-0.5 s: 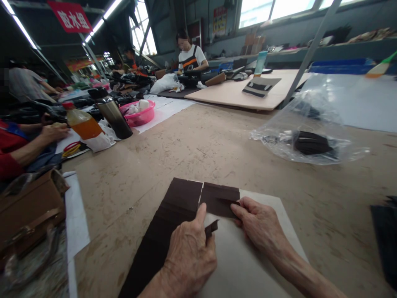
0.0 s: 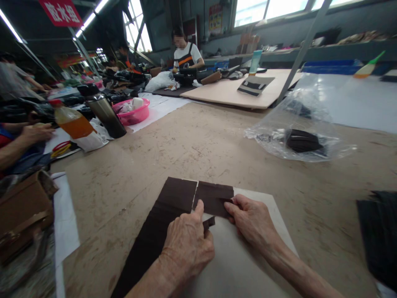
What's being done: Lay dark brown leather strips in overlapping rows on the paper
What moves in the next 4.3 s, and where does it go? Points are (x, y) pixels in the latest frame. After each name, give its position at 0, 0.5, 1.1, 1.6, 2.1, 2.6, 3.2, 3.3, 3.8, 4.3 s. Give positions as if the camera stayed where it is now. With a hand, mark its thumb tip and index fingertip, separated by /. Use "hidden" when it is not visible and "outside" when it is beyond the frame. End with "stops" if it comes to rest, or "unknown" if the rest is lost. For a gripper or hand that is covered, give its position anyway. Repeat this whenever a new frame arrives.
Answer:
stack of dark brown leather strips: (208, 224) (207, 224) (207, 223) (197, 208) (192, 241) (198, 244) (204, 243) (204, 243) (206, 235) (213, 237)
left hand: (204, 230)/(201, 203) (203, 229)/(203, 203) (202, 229)/(204, 204) (197, 218)/(206, 214) (197, 232)/(200, 216) (217, 232)/(211, 226) (212, 232)/(219, 227) (215, 232)/(219, 227) (221, 227)/(216, 225) (214, 218)/(213, 212)
right hand: (229, 203)/(230, 212) (237, 207)/(235, 215) (235, 205)/(236, 214) (234, 203)/(237, 208) (255, 227)/(254, 226) (210, 257)/(218, 273) (220, 240)/(226, 258) (219, 238)/(228, 257) (223, 230)/(231, 245) (225, 245)/(232, 258)

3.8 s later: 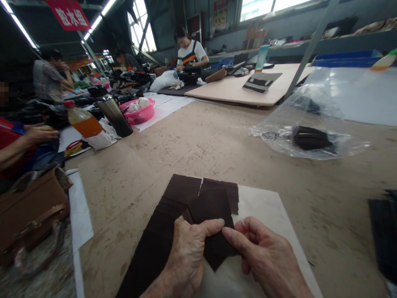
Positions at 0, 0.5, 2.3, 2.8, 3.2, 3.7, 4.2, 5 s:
stack of dark brown leather strips: (211, 228) (217, 230) (203, 252) (191, 251) (174, 242) (213, 230) (218, 231) (220, 233)
dark brown leather strip: hidden hidden hidden (220, 246) (220, 216) (218, 208) stops
dark brown leather strip: hidden hidden hidden (220, 273) (204, 258) (225, 264) (225, 263) (227, 269)
left hand: (225, 221)/(221, 218) (219, 212)/(218, 207) (207, 232)/(207, 224) (208, 233)/(202, 213) (192, 230)/(191, 234) (211, 235)/(210, 207) (214, 236)/(210, 204) (213, 237)/(206, 205)
right hand: (227, 224)/(235, 239) (229, 238)/(236, 250) unknown

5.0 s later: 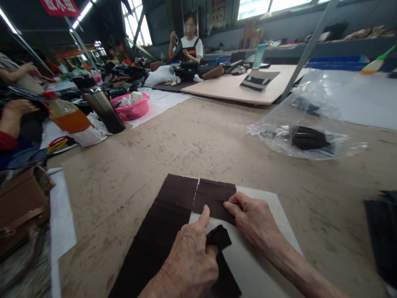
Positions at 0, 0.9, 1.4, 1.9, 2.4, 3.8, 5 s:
stack of dark brown leather strips: (218, 238) (220, 238) (199, 228) (193, 245) (186, 249) (214, 243) (216, 239)
dark brown leather strip: (225, 280) (226, 281) (215, 261) (219, 254) (214, 222) (216, 215) (212, 214)
left hand: (210, 244)/(203, 208) (217, 241)/(208, 207) (209, 233)/(211, 225) (210, 226)/(205, 247) (199, 245)/(196, 258) (211, 245)/(201, 209) (211, 242)/(206, 208)
right hand: (229, 201)/(229, 209) (259, 231)/(230, 212) (251, 225)/(226, 211) (227, 249)/(231, 276) (232, 219)/(236, 231) (232, 213)/(228, 219) (231, 210)/(233, 212)

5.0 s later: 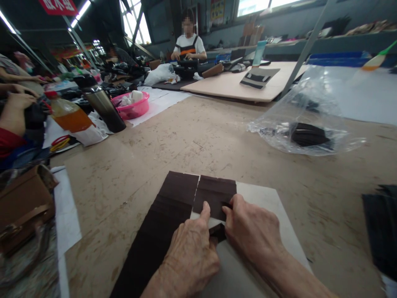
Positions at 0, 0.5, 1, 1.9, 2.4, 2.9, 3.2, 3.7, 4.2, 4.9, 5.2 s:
left hand: (212, 235)/(207, 203) (213, 234)/(207, 203) (215, 234)/(208, 201) (215, 233)/(207, 202) (215, 233)/(208, 202) (210, 235)/(205, 203) (212, 235)/(212, 203) (214, 235)/(212, 205) (215, 234)/(216, 206) (216, 234)/(218, 205) (213, 230)/(204, 201)
right hand: (231, 205)/(233, 207) (247, 235)/(219, 218) (246, 210)/(239, 202) (233, 204)/(233, 212) (235, 205)/(236, 214) (233, 204)/(233, 211) (233, 204)/(234, 211) (234, 204)/(234, 210) (234, 204)/(234, 211) (234, 237)/(225, 216) (235, 234)/(225, 215)

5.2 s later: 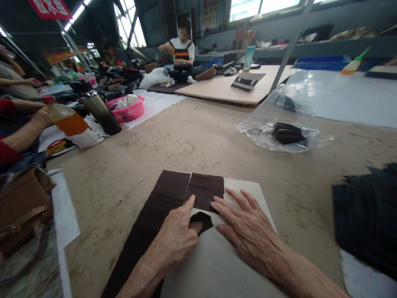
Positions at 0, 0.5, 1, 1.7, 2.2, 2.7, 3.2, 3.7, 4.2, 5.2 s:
stack of dark brown leather strips: (201, 222) (187, 236) (189, 239) (187, 246) (167, 234) (170, 237) (161, 234) (158, 235) (161, 230) (167, 223)
dark brown leather strip: hidden hidden hidden (201, 222) (224, 239) (200, 247) (194, 223) (194, 229) (203, 206) (204, 205)
left hand: (200, 219)/(195, 195) (193, 220)/(193, 236) (199, 218)/(200, 239) (194, 218)/(199, 227) (183, 220)/(184, 231) (190, 228)/(184, 254) (177, 214)/(177, 236) (172, 217)/(175, 240) (176, 212)/(177, 220) (177, 209)/(184, 209)
right hand: (220, 222)/(212, 206) (221, 220)/(213, 209) (220, 219)/(218, 227) (211, 208)/(215, 230) (221, 215)/(220, 214) (210, 258)/(214, 263) (212, 212)/(214, 218) (203, 234)/(210, 240) (215, 204)/(221, 215) (219, 202)/(222, 209)

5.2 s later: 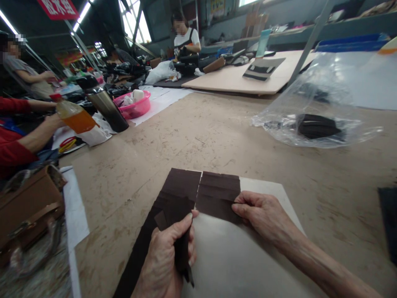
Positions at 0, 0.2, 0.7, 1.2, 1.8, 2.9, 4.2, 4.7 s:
stack of dark brown leather strips: (177, 229) (175, 229) (192, 228) (195, 226) (198, 229) (200, 233) (194, 243) (177, 236)
dark brown leather strip: hidden hidden hidden hidden hidden hidden (238, 282) (221, 233)
left hand: (189, 213)/(196, 214) (188, 214)/(195, 216) (205, 209)/(208, 212) (206, 210)/(205, 223) (211, 213)/(210, 226) (212, 216)/(209, 231) (219, 243)/(207, 269) (199, 219)/(194, 253)
right hand: (236, 206)/(240, 214) (235, 206)/(238, 213) (234, 207)/(237, 214) (235, 208)/(238, 214) (238, 209)/(238, 215) (238, 205)/(244, 199) (234, 253)/(252, 256) (242, 233)/(251, 260)

